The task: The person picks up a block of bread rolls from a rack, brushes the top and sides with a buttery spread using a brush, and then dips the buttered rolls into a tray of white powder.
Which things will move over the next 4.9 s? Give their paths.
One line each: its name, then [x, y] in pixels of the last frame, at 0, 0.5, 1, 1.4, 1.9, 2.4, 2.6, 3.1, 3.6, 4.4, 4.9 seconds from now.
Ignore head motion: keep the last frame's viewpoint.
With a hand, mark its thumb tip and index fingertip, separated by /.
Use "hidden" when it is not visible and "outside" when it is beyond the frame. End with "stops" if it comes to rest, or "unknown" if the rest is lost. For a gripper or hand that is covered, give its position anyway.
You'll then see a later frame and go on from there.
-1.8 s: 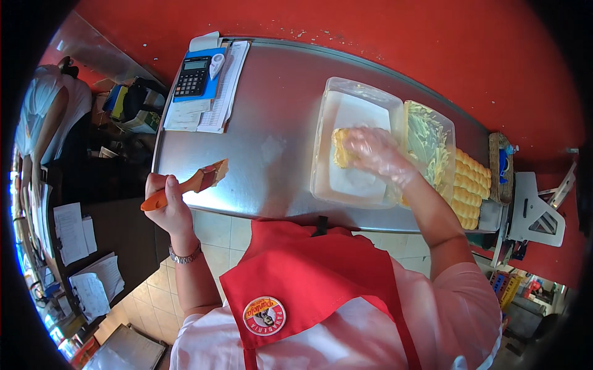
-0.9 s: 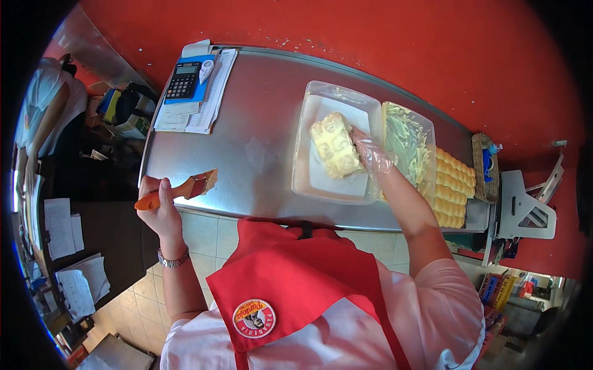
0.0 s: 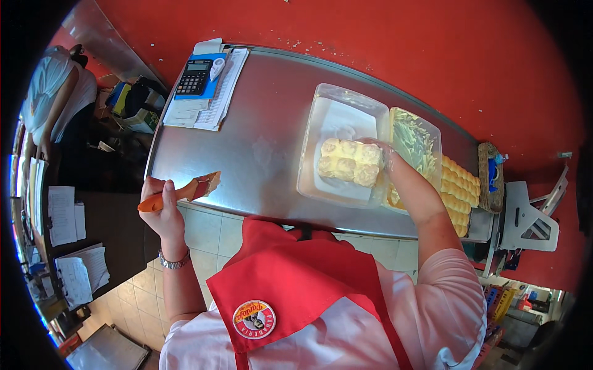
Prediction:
orange-handled pastry brush: [183, 192] [189, 184] [186, 182] [184, 178] [184, 184] [189, 175] [185, 179] [187, 176] [188, 176] [185, 183] [197, 151]
block of six buttered, powdered rolls: [350, 162] [355, 158] [345, 139] [346, 151] [358, 152] [354, 155] [364, 150] [360, 141] [354, 171] [354, 150] [401, 135]
left hand: [166, 180]/[169, 190] [175, 171]/[176, 182] [172, 168]/[173, 181] [172, 166]/[172, 176] [168, 171]/[170, 182] [175, 162]/[176, 173] [171, 166]/[172, 177] [172, 162]/[173, 175] [175, 163]/[176, 175] [172, 171]/[173, 180] [185, 134]/[184, 136]
right hand: [358, 142]/[349, 143] [361, 139]/[351, 139] [351, 131]/[349, 125] [361, 140]/[355, 130] [381, 135]/[364, 138] [375, 146]/[360, 144] [383, 145]/[369, 141] [383, 147]/[370, 138] [371, 166]/[361, 164] [362, 142]/[361, 136] [407, 134]/[397, 123]

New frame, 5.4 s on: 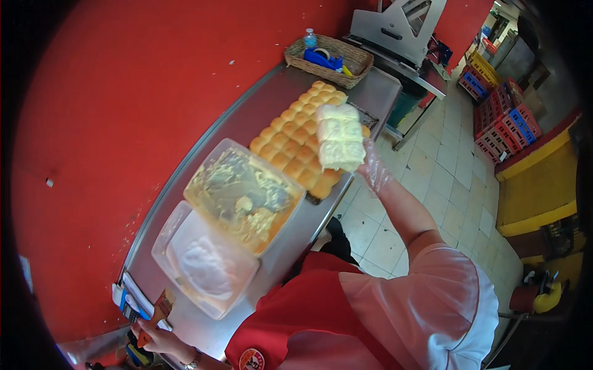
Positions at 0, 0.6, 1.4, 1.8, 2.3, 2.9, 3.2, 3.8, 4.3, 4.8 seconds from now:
orange-handled pastry brush: [156, 318] [232, 177] [247, 165] [257, 154] [261, 163] [318, 120] [305, 166] [198, 315] [222, 322] [247, 300]
block of six buttered, powdered rolls: [340, 137] [388, 83] [359, 112] stops
block of six golden rolls: [345, 130] [345, 130] [345, 130] [345, 130] [345, 130] [345, 130] [345, 130] [345, 130] [345, 123] [354, 116]
left hand: [137, 320]/[137, 320] [213, 170]/[217, 183] [234, 157]/[237, 167] [245, 145]/[248, 156] [252, 157]/[254, 165] [320, 105]/[309, 126] [301, 153]/[295, 168] [183, 317]/[185, 317] [206, 331]/[212, 335] [233, 306]/[236, 309]
right hand: [351, 132]/[334, 127] [395, 83]/[383, 79] [391, 112]/[364, 115] [377, 97]/[357, 111] [361, 98]/[348, 116] [429, 143]/[423, 150] [443, 218]/[437, 222] [359, 140]/[356, 145] [358, 109]/[347, 112] [363, 106]/[356, 106]

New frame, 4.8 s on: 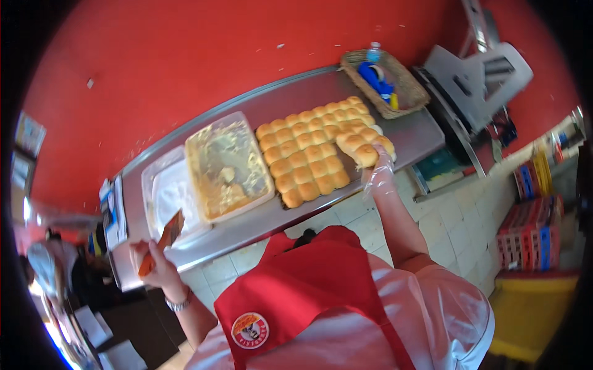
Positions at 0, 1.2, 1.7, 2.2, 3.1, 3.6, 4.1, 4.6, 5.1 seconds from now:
orange-handled pastry brush: [162, 242] [344, 303] outside outside outside outside outside [166, 294] [217, 158]
block of six golden rolls: [364, 146] outside outside outside outside outside outside [393, 342] [374, 209]
left hand: [150, 240]/[150, 243] [342, 297]/[333, 291] outside outside outside outside outside [175, 319]/[159, 312] [223, 151]/[215, 151]
right hand: [379, 141]/[376, 138] outside outside outside outside outside outside [421, 336]/[433, 308] [396, 198]/[391, 179]

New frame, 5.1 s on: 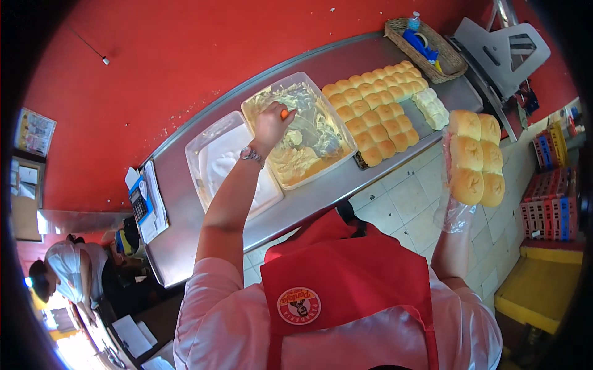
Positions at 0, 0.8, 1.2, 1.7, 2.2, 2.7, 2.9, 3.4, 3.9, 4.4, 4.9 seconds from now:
orange-handled pastry brush: [288, 120] [288, 85] [303, 93] [340, 115] [360, 129] [363, 128] [293, 74] [323, 108] [352, 132] [259, 103] [267, 115]
block of six golden rolls: [475, 158] [344, 98] [311, 85] [319, 75] [323, 73] [330, 67] [327, 71] [326, 76] [328, 75] [323, 80] [330, 82]
left hand: [295, 113]/[284, 114] [274, 81]/[277, 91] [301, 83]/[296, 92] [341, 106]/[334, 108] [359, 123]/[358, 122] [364, 122]/[362, 125] [282, 62]/[285, 70] [323, 101]/[318, 105] [347, 125]/[337, 131] [253, 96]/[259, 106] [268, 105]/[260, 114]
right hand: [484, 150]/[476, 134] [347, 83]/[349, 82] [307, 67]/[301, 69] [318, 61]/[309, 62] [325, 59]/[318, 60] [337, 56]/[328, 55] [331, 54]/[319, 56] [325, 52]/[306, 54] [337, 51]/[312, 50] [329, 57]/[314, 55] [336, 60]/[320, 60]

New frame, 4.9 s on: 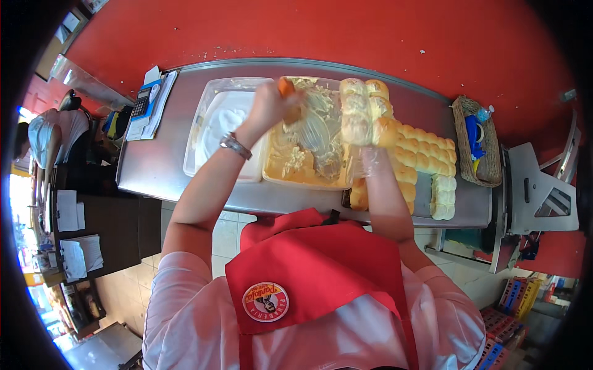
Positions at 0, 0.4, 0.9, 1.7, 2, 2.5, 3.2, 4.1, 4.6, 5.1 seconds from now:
orange-handled pastry brush: [291, 104] [281, 120] [329, 137] [290, 85] [337, 150] [331, 128] [333, 194] [271, 76] [280, 105] [307, 59]
block of six golden rolls: [367, 113] [361, 119] [349, 119] [356, 118] [352, 117] [346, 119] [353, 116] [353, 115] [346, 120] [339, 113]
left hand: [298, 96]/[286, 99] [287, 97]/[279, 107] [348, 129]/[339, 128] [273, 55]/[271, 72] [342, 152]/[330, 159] [337, 132]/[327, 132] [337, 187]/[321, 188] [279, 66]/[271, 71] [289, 87]/[284, 99] [310, 42]/[308, 51]
right hand: [388, 97]/[373, 87] [390, 105]/[362, 92] [378, 102]/[348, 90] [382, 97]/[354, 82] [378, 97]/[352, 82] [361, 94]/[338, 83] [372, 93]/[344, 80] [377, 95]/[348, 83] [373, 108]/[344, 96] [370, 98]/[342, 84]

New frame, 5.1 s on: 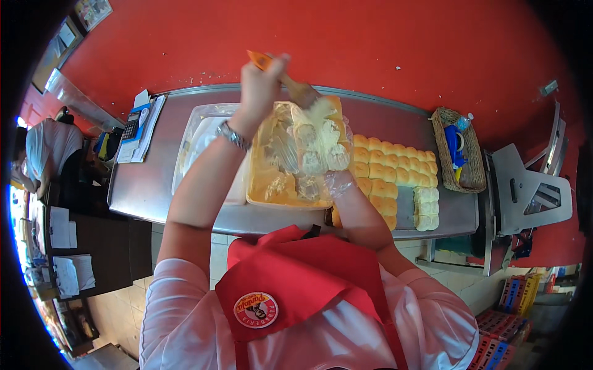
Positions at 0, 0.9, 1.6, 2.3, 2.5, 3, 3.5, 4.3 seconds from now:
orange-handled pastry brush: [290, 85] [320, 194] [296, 98] [307, 149] [305, 112] [267, 72] [278, 75] [289, 83]
block of six golden rolls: [322, 136] [335, 132] [322, 138] [322, 141] [314, 150] [308, 148] [310, 146] [316, 146]
left hand: [293, 69]/[291, 78] [323, 189]/[322, 190] [301, 83]/[296, 92] [318, 161]/[312, 164] [308, 97]/[300, 104] [282, 55]/[277, 68] [278, 56]/[277, 71] [289, 66]/[283, 81]
right hand: [351, 120]/[324, 108] [348, 112]/[335, 108] [348, 118]/[322, 102] [342, 118]/[319, 104] [334, 121]/[307, 111] [330, 123]/[303, 116] [330, 119]/[304, 113] [338, 120]/[312, 110]

